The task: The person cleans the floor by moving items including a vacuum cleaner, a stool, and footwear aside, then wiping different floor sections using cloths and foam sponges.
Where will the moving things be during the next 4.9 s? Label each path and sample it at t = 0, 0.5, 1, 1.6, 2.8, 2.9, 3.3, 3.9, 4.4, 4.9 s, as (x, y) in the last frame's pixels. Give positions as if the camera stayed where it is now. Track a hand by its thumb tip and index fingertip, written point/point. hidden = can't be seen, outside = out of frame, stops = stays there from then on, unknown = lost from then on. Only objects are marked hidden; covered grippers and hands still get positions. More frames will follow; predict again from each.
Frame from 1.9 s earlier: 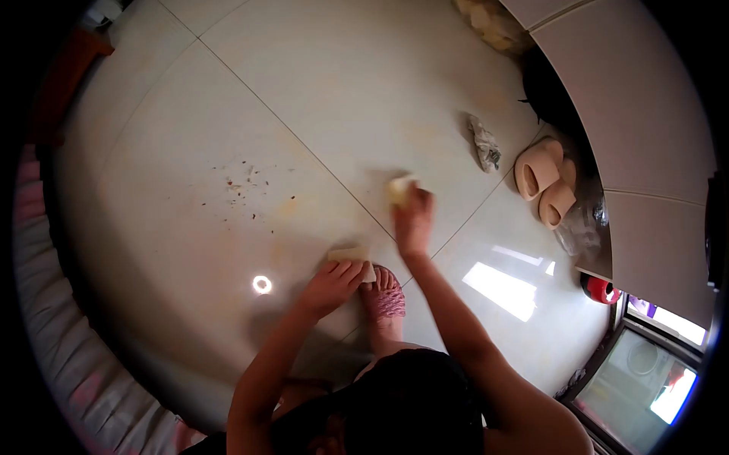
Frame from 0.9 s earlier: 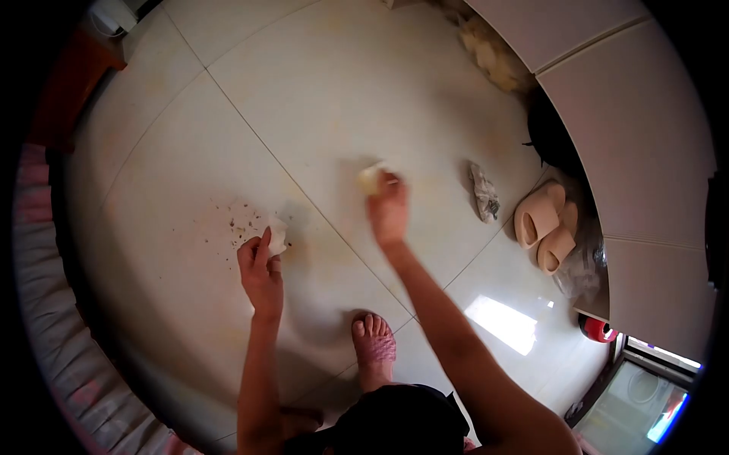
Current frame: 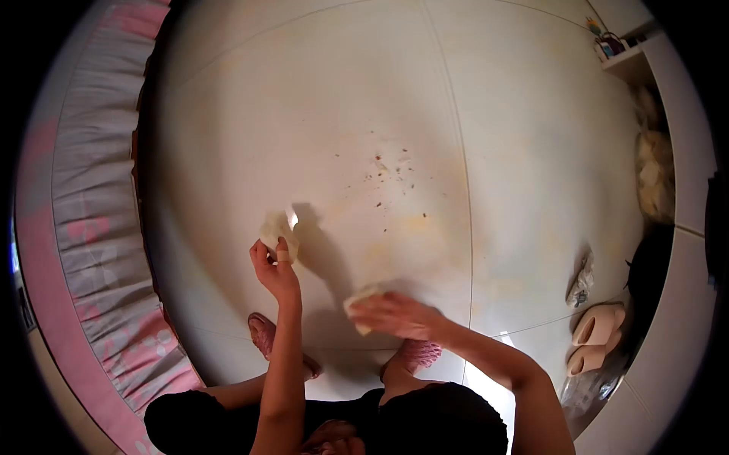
folded white tissue: (278, 233) (297, 243) (278, 245) (284, 240) (368, 116) (388, 145) (446, 273) (420, 120) (268, 203) (215, 238)
yellow and white foam sponge: (364, 309) (372, 239) (337, 233) (389, 153) (435, 137) (435, 136) (484, 275) (457, 108) (372, 128) (305, 193)
left hand: (282, 240)/(275, 233) (298, 259)/(285, 237) (282, 257)/(271, 245) (288, 252)/(274, 238) (362, 134)/(370, 107) (367, 151)/(379, 124) (428, 286)/(451, 276) (393, 128)/(416, 109) (261, 219)/(258, 193) (212, 241)/(204, 232)
right hand: (385, 312)/(363, 305) (383, 248)/(362, 238) (357, 235)/(328, 232) (400, 176)/(379, 156) (442, 151)/(425, 129) (438, 156)/(423, 133) (477, 285)/(483, 263) (453, 124)/(451, 96) (379, 155)/(353, 138) (323, 201)/(297, 199)

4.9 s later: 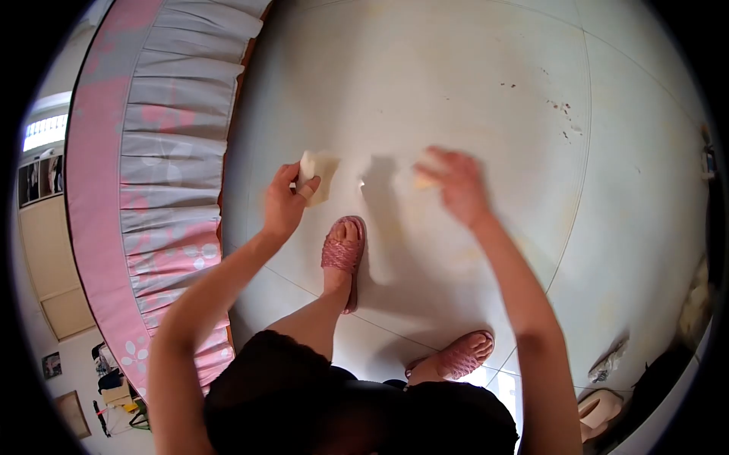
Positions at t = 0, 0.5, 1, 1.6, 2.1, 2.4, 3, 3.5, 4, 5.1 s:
folded white tissue: (314, 176) (343, 141) (480, 97) (462, 141) (462, 141) (462, 141) (484, 144) (355, 112) (415, 48) (293, 35)
yellow and white foam sponge: (428, 171) (487, 222) (474, 195) (487, 208) (559, 339) (568, 267) (584, 217) (501, 226) (453, 217) outside
left hand: (314, 179)/(308, 167) (340, 150)/(332, 137) (459, 103)/(463, 80) (480, 186)/(504, 184) (536, 81)/(559, 84) (512, 64)/(528, 63) (465, 149)/(489, 126) (360, 115)/(355, 99) (416, 48)/(409, 25) (297, 28)/(295, 29)
right hand: (442, 187)/(418, 174) (485, 232)/(490, 204) (468, 219)/(465, 184) (486, 234)/(479, 199) (552, 329)/(562, 346) (555, 258)/(574, 282) (579, 221)/(602, 222) (492, 244)/(512, 210) (451, 241)/(457, 198) (440, 4)/outside

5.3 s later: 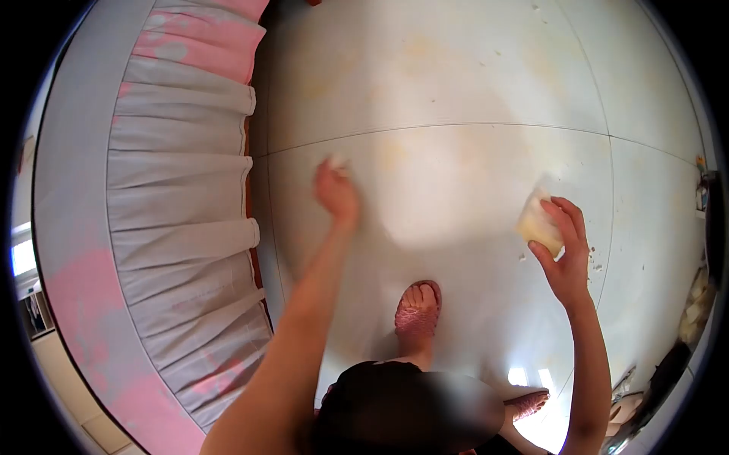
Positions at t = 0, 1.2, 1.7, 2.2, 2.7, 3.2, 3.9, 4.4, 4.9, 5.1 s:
folded white tissue: (338, 165) (398, 96) (479, 143) (495, 108) (496, 72) (392, 42) (342, 25) (358, 27) (280, 27) (267, 38)
yellow and white foam sponge: (541, 224) (529, 146) (617, 200) (628, 171) (614, 151) (606, 95) (498, 57) (475, 63) (429, 53) (427, 57)
left hand: (336, 170)/(331, 158) (386, 110)/(389, 103) (464, 152)/(476, 132) (476, 111)/(481, 98) (505, 79)/(498, 68) (390, 45)/(390, 42) (342, 30)/(341, 18) (358, 34)/(361, 16) (278, 30)/(274, 23) (266, 36)/(263, 37)
right hand: (534, 244)/(545, 205) (527, 164)/(532, 129) (614, 218)/(619, 188) (623, 181)/(628, 159) (610, 168)/(619, 134) (605, 108)/(607, 83) (497, 69)/(500, 40) (469, 74)/(480, 50) (422, 65)/(434, 42) (421, 69)/(433, 47)

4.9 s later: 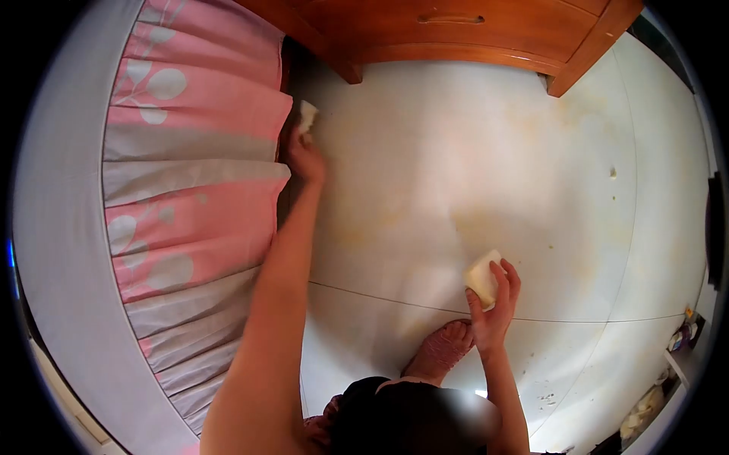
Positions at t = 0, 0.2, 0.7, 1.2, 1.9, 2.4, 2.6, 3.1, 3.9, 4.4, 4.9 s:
folded white tissue: (308, 118) (290, 115) (429, 202) (487, 188) (513, 102) (555, 122) (575, 264) (556, 345) (584, 167) (621, 177) (619, 257)
yellow and white foam sponge: (484, 279) (480, 278) (490, 304) (549, 344) (571, 338) (556, 327) (561, 331) (573, 373) (579, 358) (644, 341) (673, 257)
left hand: (306, 133)/(300, 119) (289, 121)/(285, 118) (421, 217)/(430, 200) (470, 199)/(479, 185) (507, 119)/(524, 112) (544, 126)/(558, 120) (560, 246)/(578, 247) (543, 331)/(564, 331) (573, 172)/(587, 168) (605, 182)/(622, 177) (609, 252)/(623, 252)
right hand: (472, 293)/(494, 265) (469, 292)/(491, 265) (476, 314)/(501, 292) (536, 345)/(562, 338) (561, 340)/(581, 336) (545, 332)/(569, 324) (550, 336)/(571, 331) (568, 373)/(584, 375) (574, 359)/(588, 356) (632, 352)/(654, 331) (666, 264)/(676, 243)

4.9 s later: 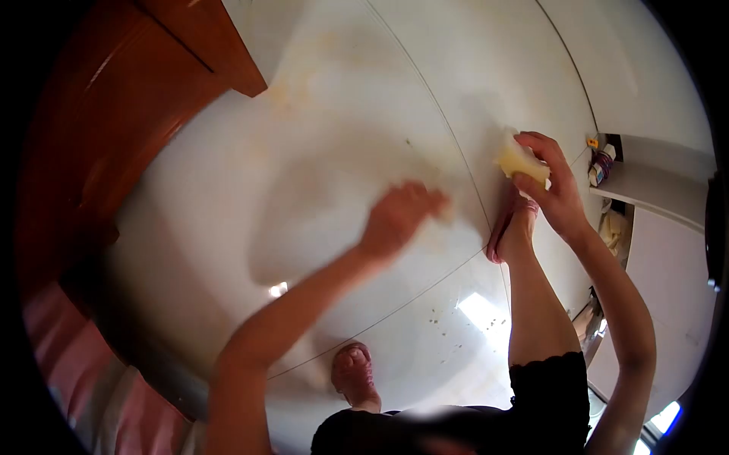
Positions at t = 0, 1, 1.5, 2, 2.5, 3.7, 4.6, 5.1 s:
folded white tissue: (442, 208) (303, 113) (288, 10) (374, 47) outside outside hidden outside
yellow and white foam sponge: (523, 162) (425, 62) (448, 30) (476, 34) (489, 16) (516, 16) outside outside
left hand: (425, 212)/(442, 200) (314, 145)/(307, 110) (287, 29)/(290, 11) (368, 67)/(365, 45) outside outside unknown
right hand: (517, 177)/(519, 141) (431, 78)/(420, 45) (451, 44)/(447, 17) (477, 48)/(476, 20) (491, 28)/(492, 7) (527, 27)/(513, 7) outside outside

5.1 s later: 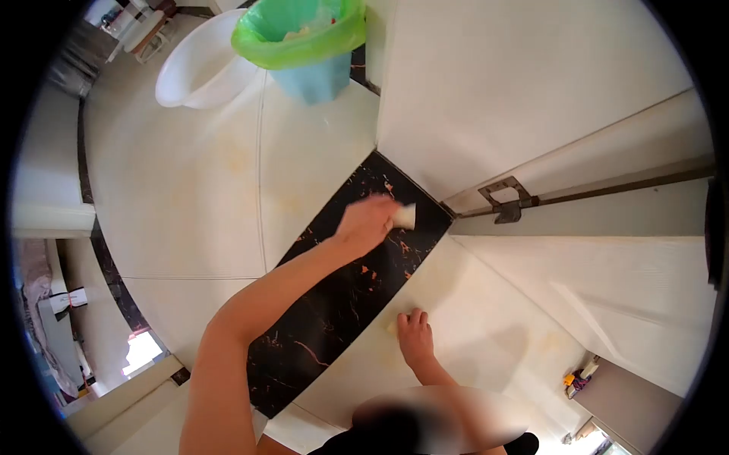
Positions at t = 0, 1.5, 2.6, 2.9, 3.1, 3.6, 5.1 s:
folded white tissue: (402, 216) (369, 411) (484, 442) (499, 436) outside outside (555, 421)
yellow and white foam sponge: (396, 325) (504, 348) (491, 424) outside outside outside outside
blue trash bin with green liner: (304, 43) (361, 279) (495, 342) (522, 351) (519, 360) stops
left hand: (385, 214)/(393, 204) (371, 399)/(368, 396) (489, 433)/(495, 433) (501, 431)/(510, 432) outside outside (553, 424)/(557, 417)
right hand: (406, 327)/(407, 320) (499, 359)/(511, 344) (489, 427)/(488, 424) outside outside outside outside

